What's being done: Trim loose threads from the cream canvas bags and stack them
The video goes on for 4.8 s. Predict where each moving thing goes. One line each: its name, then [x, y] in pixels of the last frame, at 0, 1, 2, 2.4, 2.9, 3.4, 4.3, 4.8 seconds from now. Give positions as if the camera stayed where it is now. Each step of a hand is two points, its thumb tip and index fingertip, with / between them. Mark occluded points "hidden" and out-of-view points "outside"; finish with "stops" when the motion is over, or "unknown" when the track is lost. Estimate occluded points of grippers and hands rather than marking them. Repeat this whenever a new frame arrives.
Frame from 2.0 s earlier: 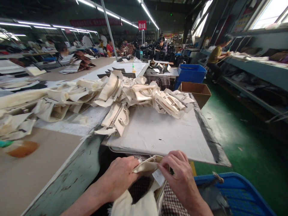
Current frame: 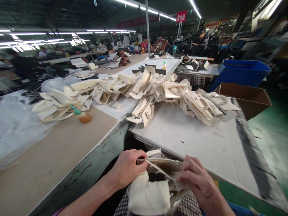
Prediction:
cream canvas bag with white label: [155, 185] [161, 179] [160, 184] [162, 187] [156, 186] [159, 188] [158, 182] [159, 181]
left hand: [144, 161]/[147, 164] [153, 165]/[154, 169] [155, 163]/[158, 162] [154, 166]/[155, 167] [164, 168]/[165, 167] [174, 166]/[175, 165] [180, 162]/[181, 165] [184, 160]/[181, 161]
right hand: [184, 175]/[181, 187] [190, 161]/[190, 165] [193, 166]/[186, 162] [193, 168]/[187, 165] [188, 167]/[181, 167] [188, 166]/[179, 165] [187, 174]/[190, 169] [192, 167]/[191, 166]

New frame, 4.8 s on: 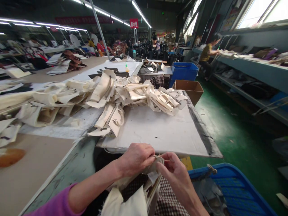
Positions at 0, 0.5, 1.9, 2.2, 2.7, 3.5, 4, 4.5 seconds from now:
cream canvas bag with white label: [133, 193] [129, 186] [135, 202] [137, 198] [136, 195] [133, 193] [132, 193] [126, 194]
left hand: [154, 157]/[151, 160] [132, 144]/[129, 153] [136, 175]/[135, 184] [132, 161]/[135, 168] [133, 159]/[135, 165] [132, 160]/[130, 164] [132, 158]/[129, 163] [123, 166]/[126, 159]
right hand: [160, 161]/[160, 160] [149, 195]/[158, 207] [155, 172]/[151, 173] [155, 170]/[149, 170] [155, 172]/[152, 165] [151, 165]/[149, 172] [150, 164]/[149, 170] [148, 168]/[150, 174]

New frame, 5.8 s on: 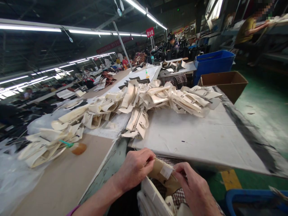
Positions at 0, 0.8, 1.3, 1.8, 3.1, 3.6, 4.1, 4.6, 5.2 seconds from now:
cream canvas bag with white label: [158, 191] [162, 196] [155, 199] [157, 195] [166, 199] [168, 201] [166, 198] [165, 197] [167, 197]
left hand: [151, 160]/[152, 165] [154, 161]/[152, 157] [155, 174]/[153, 160] [149, 164]/[152, 169] [154, 160]/[154, 166] [159, 162]/[158, 168] [157, 160]/[159, 161] [154, 157]/[157, 160] [157, 156]/[159, 159]
right hand: [176, 172]/[175, 176] [179, 172]/[172, 175] [159, 167]/[160, 170] [164, 164]/[162, 171] [188, 186]/[188, 195] [190, 184]/[188, 191] [183, 181]/[186, 191] [179, 184]/[178, 194] [188, 186]/[179, 185]

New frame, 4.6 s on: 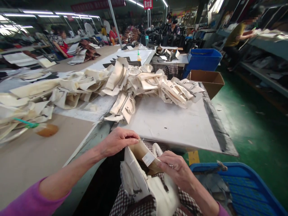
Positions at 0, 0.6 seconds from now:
right hand: [158, 163]/[156, 171] [165, 164]/[157, 164]

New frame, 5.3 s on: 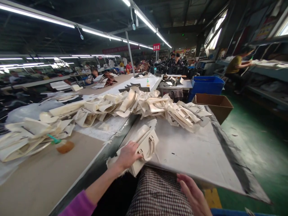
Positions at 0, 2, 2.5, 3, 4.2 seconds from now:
cream canvas bag with frayed edges: [139, 149] [148, 213] [147, 207] [146, 215] outside
left hand: [141, 155]/[138, 152] [164, 215]/[161, 197] unknown
right hand: [182, 182]/[180, 176] [188, 213]/[185, 207] [171, 190]/[169, 194] [171, 197]/[165, 196] [168, 196]/[165, 196]

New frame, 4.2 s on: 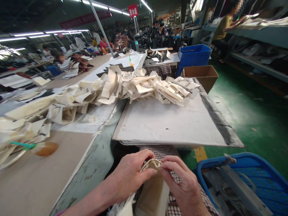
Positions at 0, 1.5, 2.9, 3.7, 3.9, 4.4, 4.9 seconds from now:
cream canvas bag with frayed edges: [146, 193] [150, 194] [145, 207] outside outside [121, 211] [129, 197]
left hand: [154, 170]/[156, 165] [157, 164]/[159, 167] [154, 171]/[159, 171] outside/[116, 198] outside/[109, 190] [111, 198]/[115, 185] [122, 175]/[127, 174]
right hand: [164, 170]/[161, 170] [167, 168]/[167, 165] [158, 175]/[159, 171] [155, 168]/[153, 166] [152, 169]/[150, 168] [149, 167]/[147, 163] [156, 164]/[151, 158]

